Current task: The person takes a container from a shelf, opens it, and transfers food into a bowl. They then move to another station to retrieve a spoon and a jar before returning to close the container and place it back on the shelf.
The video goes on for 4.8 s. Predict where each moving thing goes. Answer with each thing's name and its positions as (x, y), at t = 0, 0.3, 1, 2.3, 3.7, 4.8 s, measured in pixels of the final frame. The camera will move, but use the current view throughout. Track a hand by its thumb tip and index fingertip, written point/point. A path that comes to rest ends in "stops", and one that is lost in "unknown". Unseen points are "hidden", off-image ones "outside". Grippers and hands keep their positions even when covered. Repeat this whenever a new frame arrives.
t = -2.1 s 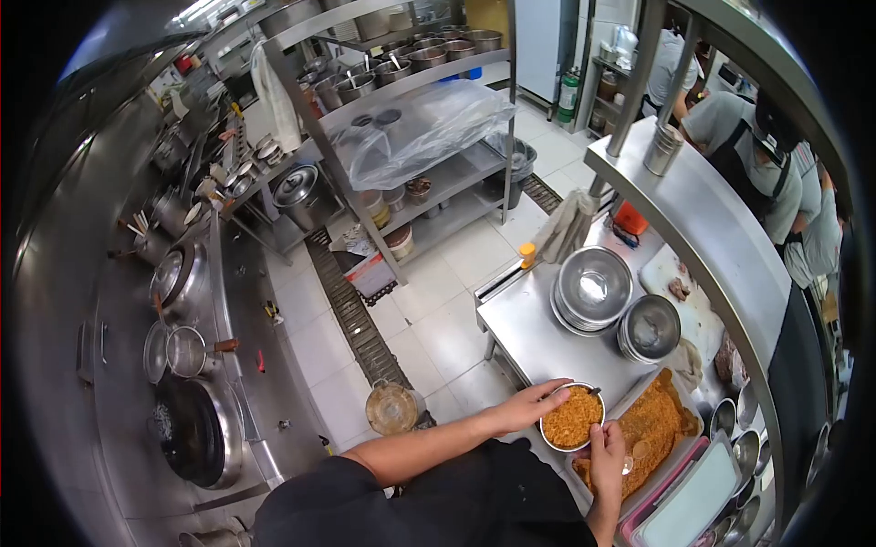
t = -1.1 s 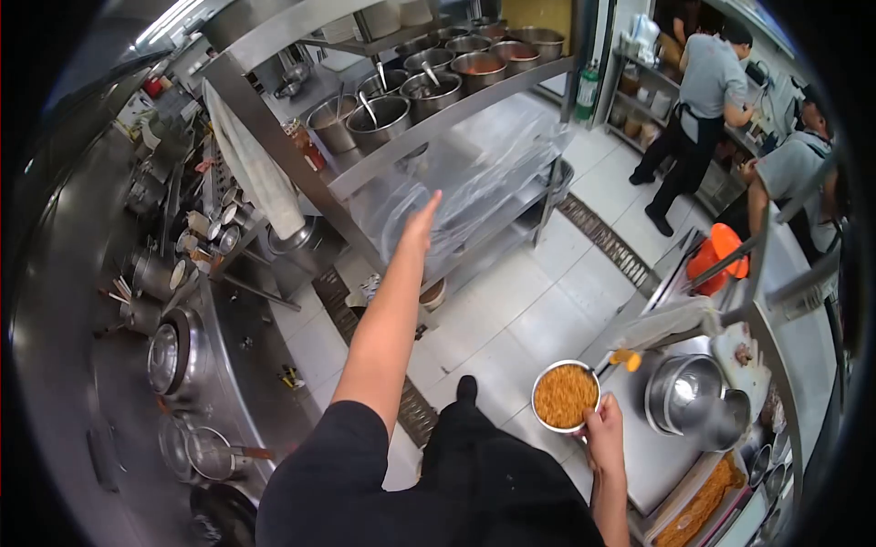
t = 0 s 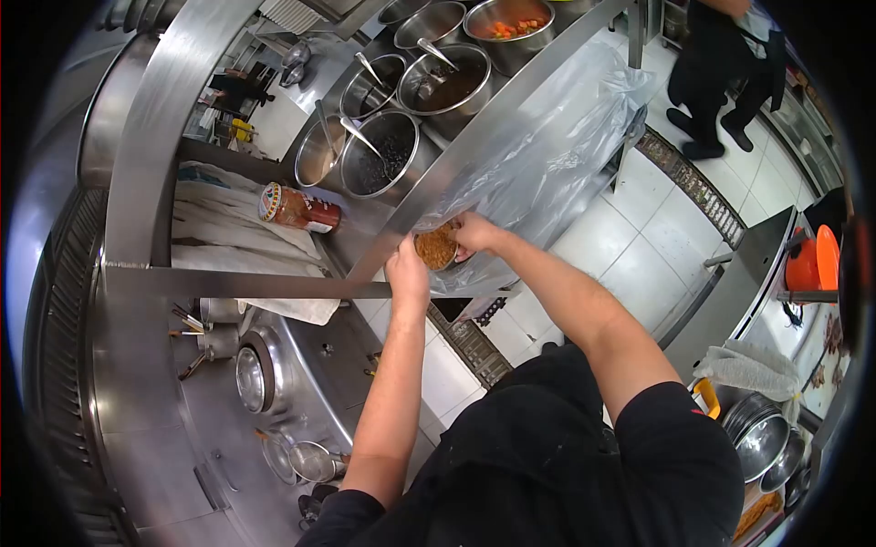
clear plastic sheet: (541, 171) (536, 153) (477, 224) (537, 170) (526, 161) (543, 159)
steel pot of beige sauce: (323, 153) (323, 153) (352, 147) (531, 224) hidden (457, 197)
left hand: (405, 231)/(419, 230) (409, 237)/(423, 239) (422, 254)/(451, 248) (422, 222)/(437, 208) (420, 231)/(426, 225) (395, 232)/(393, 220)
right hand: (447, 234)/(451, 233) (464, 242)/(481, 237) (311, 124)/(311, 103) (562, 218)/(571, 218) (285, 228)/(269, 199) (397, 209)/(396, 194)

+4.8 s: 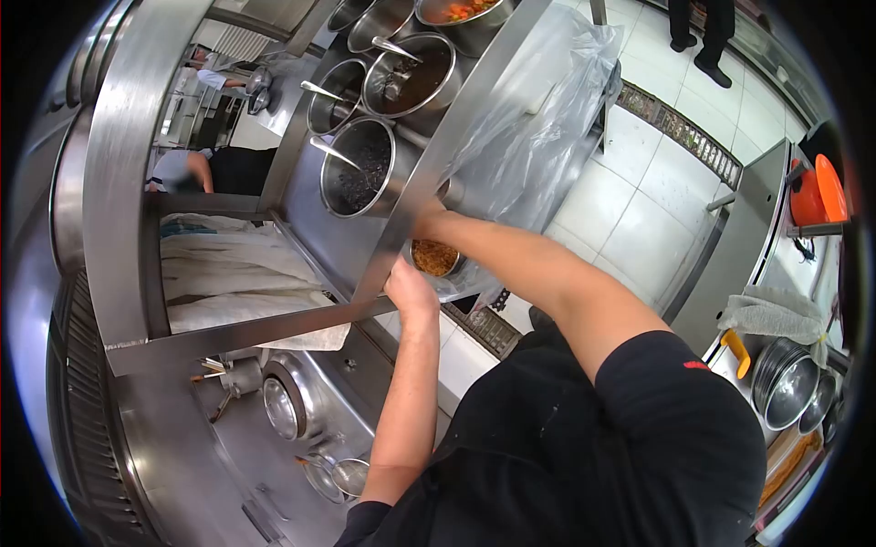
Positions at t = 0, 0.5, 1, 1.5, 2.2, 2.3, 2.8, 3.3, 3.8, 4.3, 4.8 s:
clear plastic sheet: (527, 137) (536, 134) (510, 183) (514, 168) (511, 168) (513, 171) (534, 168) (534, 135) (518, 169) (518, 192) (498, 160)
steel pot of dark sauce: (337, 96) (337, 96) (351, 93) (346, 84) (587, 165) (595, 195) (482, 161) hidden hidden hidden hidden
steel pot of black beans: (361, 167) (361, 167) (361, 167) (361, 167) (361, 167) (361, 167) (361, 167) (361, 167) (361, 167) (323, 184) (533, 217)
left hand: (390, 242)/(387, 230) (404, 250)/(412, 244) (434, 205)/(453, 196) (450, 199)/(466, 190) (454, 194)/(471, 168) (432, 194)/(452, 163) (423, 197)/(445, 164) (417, 201)/(443, 169) (436, 205)/(465, 185) (450, 212)/(470, 197) (407, 229)/(419, 191)
right hand: (389, 216)/(385, 201) (433, 244)/(438, 227) (331, 59)/(330, 54) (336, 47)/(336, 42) (619, 115)/(652, 123) (630, 163)/(650, 168) (500, 143)/(504, 140) (483, 134)/(483, 126) (397, 133)/(443, 149) (362, 157)/(381, 163) (588, 194)/(602, 203)

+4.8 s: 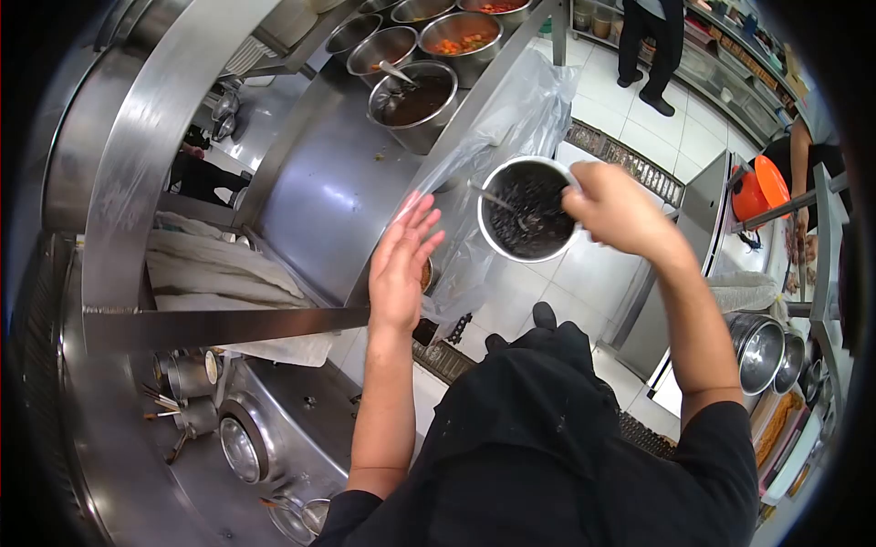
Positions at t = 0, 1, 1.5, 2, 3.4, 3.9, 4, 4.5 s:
clear plastic sheet: (479, 178) (488, 188) (501, 194) (493, 199) (495, 170) stops
steel pot of black beans: (530, 209) (449, 213) (449, 213) (449, 213) hidden hidden hidden hidden
steel pot of brown sauce: (413, 100) (413, 100) (404, 99) (553, 132) hidden hidden hidden hidden
left hand: (410, 229)/(417, 198) (416, 218)/(426, 198) (428, 191)/(448, 176) (412, 192)/(434, 167) (482, 360)/(477, 357) (513, 370)/(509, 370) (532, 376)/(527, 374) (722, 486)/(714, 480)
right hand: (568, 194)/(577, 203) (490, 78)/(502, 107) (436, 78)/(452, 93) (602, 116)/(612, 139) (557, 303)/(557, 306) (623, 464)/(621, 464) (644, 475)/(640, 476) (747, 523)/(745, 514)

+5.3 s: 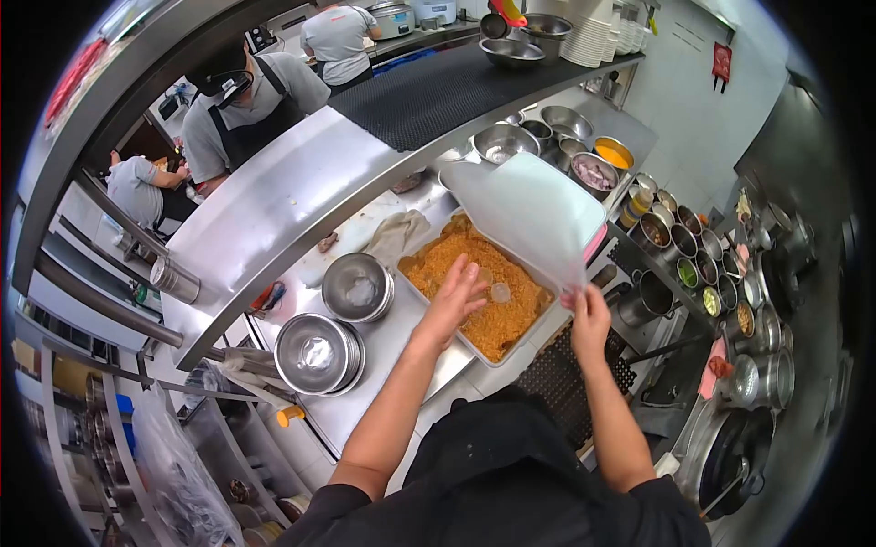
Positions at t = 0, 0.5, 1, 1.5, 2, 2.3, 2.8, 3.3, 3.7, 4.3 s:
translucent plastic tub of orange crumbs: (479, 289) (479, 289) (479, 289) (479, 289) (480, 283) (481, 284) (478, 284) (476, 295) (487, 321) (486, 330)
translucent plastic lid: (527, 219) (490, 260) (499, 275) (472, 279) (476, 280) (478, 282) (475, 282) (473, 291) (485, 319) (484, 328)
left hand: (467, 263)/(469, 259) (534, 263)/(500, 231) (490, 313)/(465, 317) (446, 316)/(429, 312) (454, 318)/(438, 315) (458, 324)/(441, 321) (454, 323)/(451, 328) (449, 330)/(453, 345) (453, 357)/(455, 372) (436, 336)/(431, 350)
right hand: (579, 294)/(573, 285) (551, 334)/(549, 316) (548, 342)/(531, 346) (554, 281)/(544, 275) (556, 278)/(556, 269) (558, 281)/(559, 276) (557, 273)/(553, 267) (551, 295)/(550, 299) (517, 270)/(523, 287) (476, 240)/(482, 259)

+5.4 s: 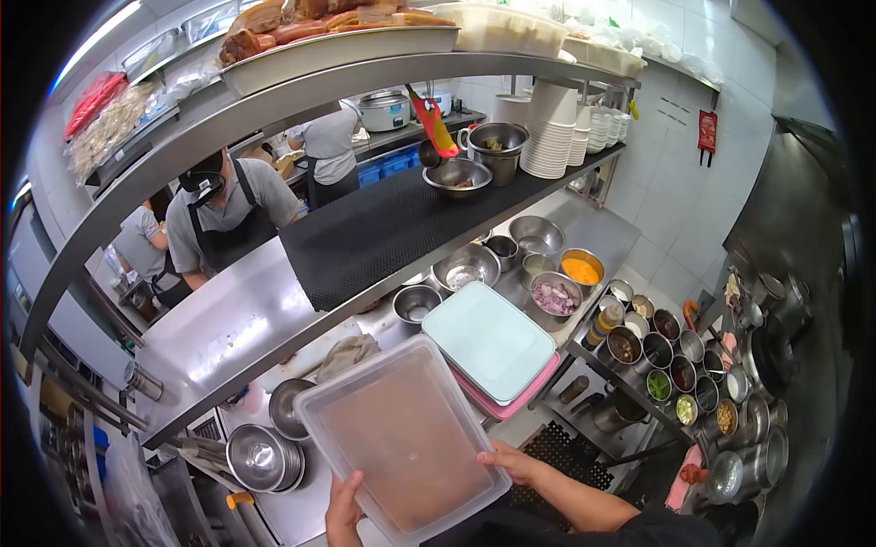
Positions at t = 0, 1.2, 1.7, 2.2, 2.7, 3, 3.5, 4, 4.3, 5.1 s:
translucent plastic tub of orange crumbs: (404, 444) (678, 113) (632, 66) (613, 59) (615, 59) (612, 58) (611, 56) (606, 56) (609, 60) (621, 76)
translucent plastic lid: (401, 440) (673, 111) (618, 49) (597, 44) (596, 44) (593, 43) (588, 40) (584, 38) hidden hidden
left hand: (351, 470)/(347, 455) (583, 253)/(565, 228) (494, 300)/(469, 298) (489, 314)/(467, 310) (505, 294)/(475, 294) (491, 313)/(465, 313) (489, 333)/(468, 336) (490, 344)/(466, 349) (489, 351)/(459, 364) (487, 372)/(465, 377)
right hand: (479, 456)/(465, 438) (716, 159)/(702, 148) (668, 64)/(650, 70) (627, 56)/(630, 69) (624, 56)/(638, 59) (598, 45)/(609, 39) (613, 48)/(617, 42) (609, 46)/(615, 39) (616, 59)/(625, 56) (550, 362)/(541, 364)

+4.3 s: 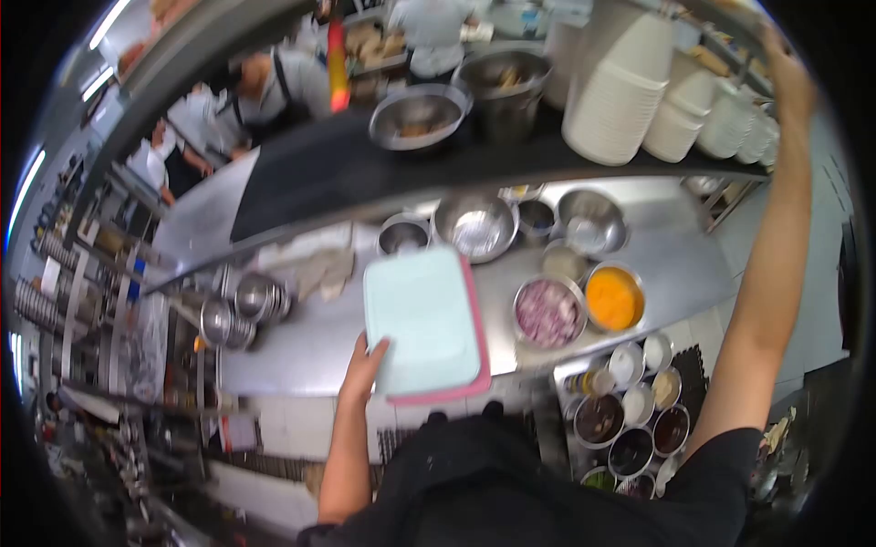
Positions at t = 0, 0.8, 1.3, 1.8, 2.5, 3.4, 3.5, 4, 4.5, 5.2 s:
stacked tubs with mint and pink lids: (423, 323) (429, 327) (426, 348) (547, 385) hidden hidden hidden hidden hidden hidden
left hand: (388, 339)/(372, 330) (388, 355)/(386, 343) (369, 391)/(366, 364) (347, 480)/(377, 393) unknown

